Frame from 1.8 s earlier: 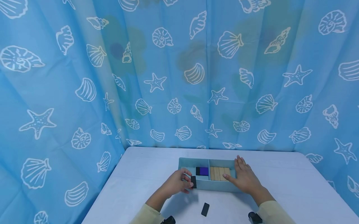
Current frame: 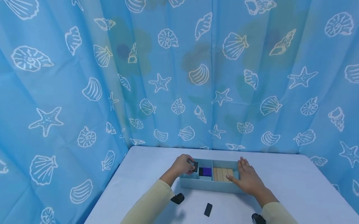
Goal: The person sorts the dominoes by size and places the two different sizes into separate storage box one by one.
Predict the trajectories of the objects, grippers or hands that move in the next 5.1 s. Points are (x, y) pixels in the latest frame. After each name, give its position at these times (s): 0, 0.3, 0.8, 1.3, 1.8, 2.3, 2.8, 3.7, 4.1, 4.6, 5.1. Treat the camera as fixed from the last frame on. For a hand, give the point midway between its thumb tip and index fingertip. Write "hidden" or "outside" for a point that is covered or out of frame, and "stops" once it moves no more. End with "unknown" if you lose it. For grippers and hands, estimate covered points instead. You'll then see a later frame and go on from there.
left hand: (198, 163) (202, 164) (201, 164) (197, 164) (196, 165) (197, 167) (197, 167) (198, 164) (204, 167) (203, 162) (201, 169)

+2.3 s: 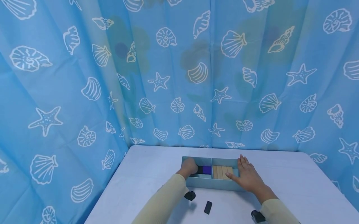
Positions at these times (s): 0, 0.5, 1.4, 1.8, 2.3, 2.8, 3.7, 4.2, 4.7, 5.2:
left hand: (196, 165) (197, 165) (197, 162) (203, 165) (202, 160) (201, 167) (207, 193) (209, 201) stops

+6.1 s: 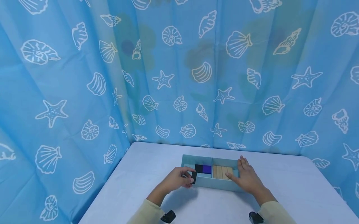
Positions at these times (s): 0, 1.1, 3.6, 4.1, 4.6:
black domino: (194, 178) (191, 159) hidden (193, 170) (193, 169)
left hand: (197, 173) (194, 155) (196, 166) (196, 162) (196, 161)

